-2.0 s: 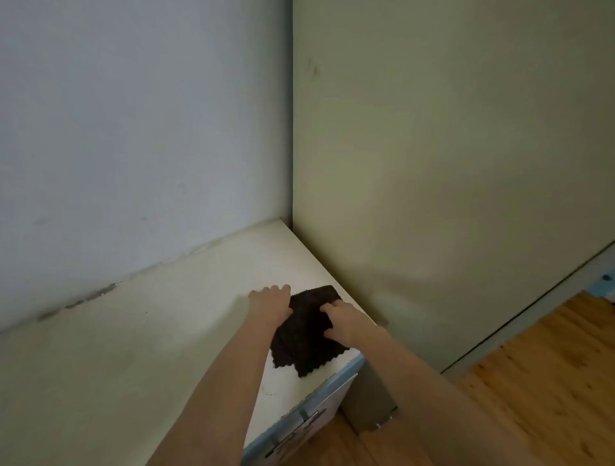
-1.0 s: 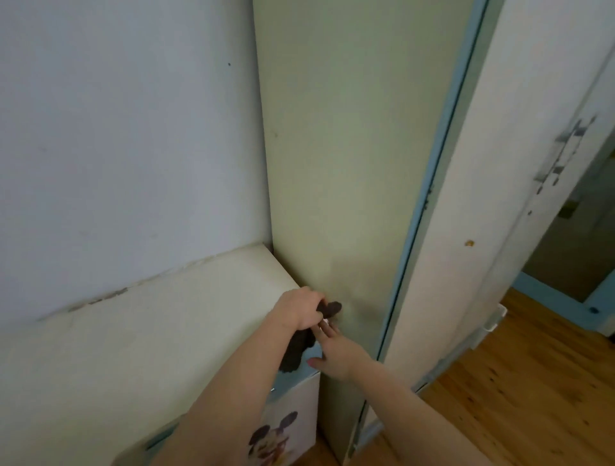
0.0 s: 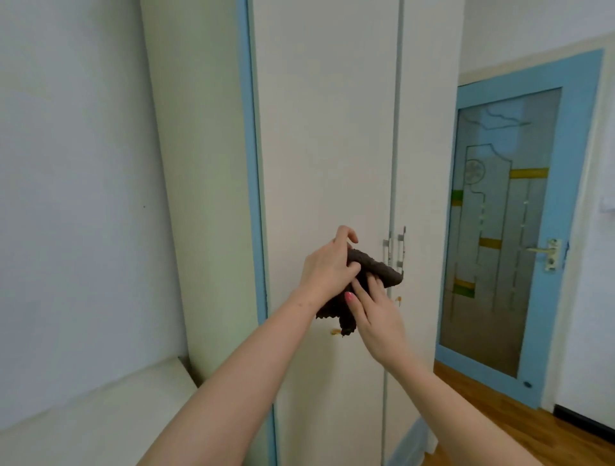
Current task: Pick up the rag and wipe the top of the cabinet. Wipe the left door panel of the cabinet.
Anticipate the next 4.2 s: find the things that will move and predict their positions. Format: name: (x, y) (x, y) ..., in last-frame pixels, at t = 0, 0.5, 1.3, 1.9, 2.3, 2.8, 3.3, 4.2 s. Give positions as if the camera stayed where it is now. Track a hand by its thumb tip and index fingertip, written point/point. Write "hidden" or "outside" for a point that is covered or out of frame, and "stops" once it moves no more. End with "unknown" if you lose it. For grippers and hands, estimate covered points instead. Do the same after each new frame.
dark brown rag: (356, 286) (370, 131) outside outside outside (391, 7) (370, 49) (298, 66)
left hand: (350, 262)/(354, 241) (362, 101)/(366, 82) outside outside outside outside outside (338, 60)/(335, 14)
right hand: (348, 291)/(348, 271) (359, 139)/(374, 120) outside outside outside outside (355, 38)/(366, 10) (273, 78)/(276, 25)

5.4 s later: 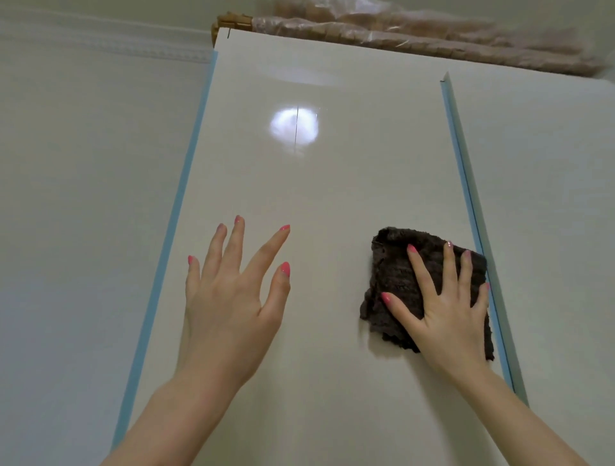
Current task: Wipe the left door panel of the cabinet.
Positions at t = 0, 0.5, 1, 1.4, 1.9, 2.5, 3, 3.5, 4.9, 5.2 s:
dark brown rag: (430, 293) (285, 277) (244, 332) (373, 302) (458, 414) (214, 392) outside outside outside outside
left hand: (284, 267)/(288, 219) (245, 270)/(250, 222) (205, 308)/(216, 280) (223, 312)/(231, 286) (240, 349)/(246, 304) (182, 380)/(196, 326) (220, 442)/(230, 383) outside/(243, 432) outside outside
right hand: (389, 293)/(413, 245) (237, 281)/(259, 223) (189, 334)/(207, 286) (340, 304)/(347, 261) (416, 405)/(439, 356) (171, 385)/(187, 332) outside outside/(447, 417) outside outside

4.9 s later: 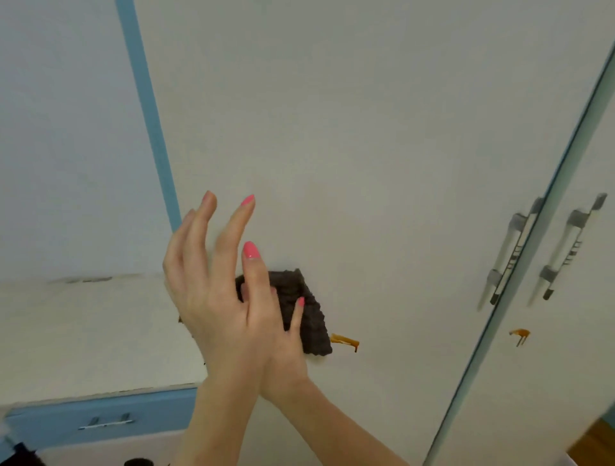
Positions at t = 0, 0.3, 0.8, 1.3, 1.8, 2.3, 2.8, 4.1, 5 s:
dark brown rag: (274, 312) (346, 293) (462, 283) (420, 349) (270, 338) (432, 326) (450, 343) (263, 425) (422, 416)
left hand: (241, 244)/(241, 201) (281, 251)/(286, 215) (312, 276)/(315, 240) (266, 325)/(266, 290) (244, 341)/(237, 308) (257, 327)/(247, 290) (277, 387)/(263, 343) outside/(241, 459) outside/(265, 438)
right hand: (230, 325)/(237, 282) (309, 294)/(317, 260) (430, 280)/(443, 252) (396, 335)/(419, 313) (237, 340)/(246, 311) (402, 321)/(412, 295) (425, 332)/(445, 306) (222, 436)/(225, 414) (401, 407)/(423, 380)

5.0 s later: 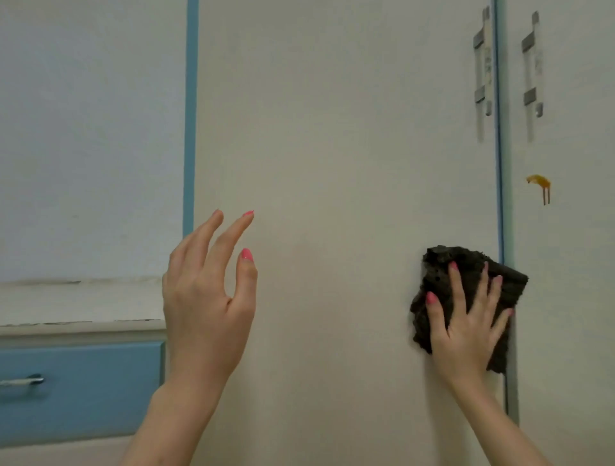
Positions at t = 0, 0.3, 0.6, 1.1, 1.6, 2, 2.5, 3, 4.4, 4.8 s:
dark brown rag: (466, 307) (372, 303) (236, 278) (269, 336) (471, 303) (471, 413) (236, 386) (275, 463) outside outside
left hand: (246, 252)/(250, 211) (226, 267)/(231, 225) (206, 275)/(206, 233) (244, 297)/(237, 253) (255, 298)/(249, 258) (231, 329)/(228, 286) (187, 344)/(185, 298) (229, 367)/(227, 323) (221, 435)/(218, 390) outside/(218, 430)
right hand: (433, 292)/(453, 265) (329, 287)/(355, 254) (195, 276)/(204, 238) (216, 352)/(235, 297) (432, 294)/(454, 261) (430, 398)/(456, 367) (176, 401)/(193, 349) outside/(225, 442) outside/(233, 452) outside

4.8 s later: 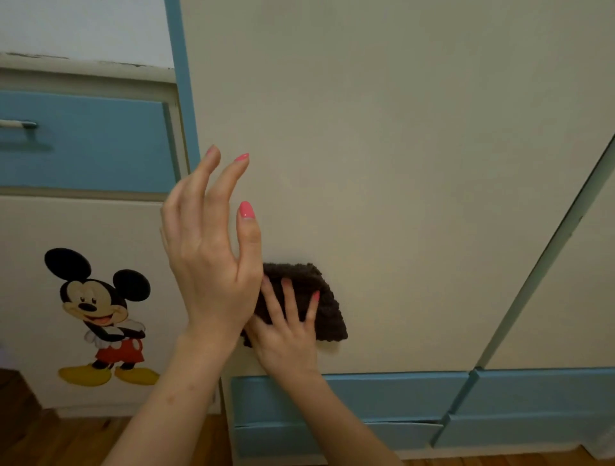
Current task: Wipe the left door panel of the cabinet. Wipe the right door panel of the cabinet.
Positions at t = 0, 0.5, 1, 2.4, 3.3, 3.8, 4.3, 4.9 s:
dark brown rag: (288, 305) (514, 264) (420, 357) hidden hidden hidden hidden hidden
left hand: (238, 201)/(233, 158) (231, 227)/(225, 189) (218, 250)/(214, 212) unknown
right hand: (246, 315)/(240, 283) (494, 256)/(530, 240) (417, 337)/(444, 336) unknown

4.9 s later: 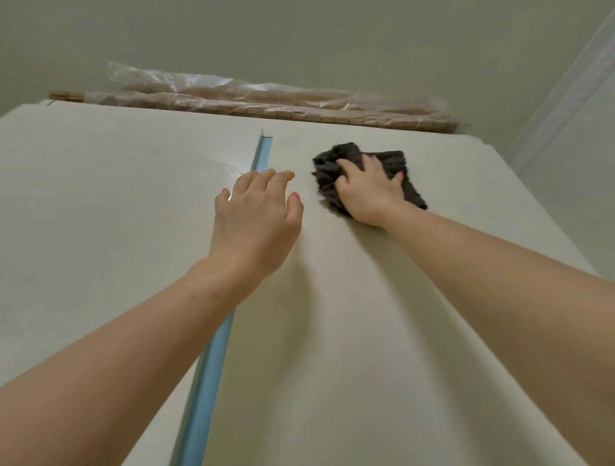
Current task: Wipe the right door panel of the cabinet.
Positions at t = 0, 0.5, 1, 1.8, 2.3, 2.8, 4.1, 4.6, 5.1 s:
dark brown rag: (367, 183) (518, 221) (388, 253) (398, 315) (610, 338) (576, 401) outside outside outside
left hand: (290, 189)/(291, 165) (311, 214)/(311, 187) (279, 224)/(284, 194) (314, 291)/(309, 246) (361, 344)/(342, 288) (296, 400)/(283, 323) outside/(335, 445) outside unknown
right hand: (343, 173)/(341, 156) (487, 214)/(483, 193) (339, 246)/(344, 215) (362, 314)/(356, 264) (565, 328)/(552, 285) (503, 377)/(502, 322) outside outside outside

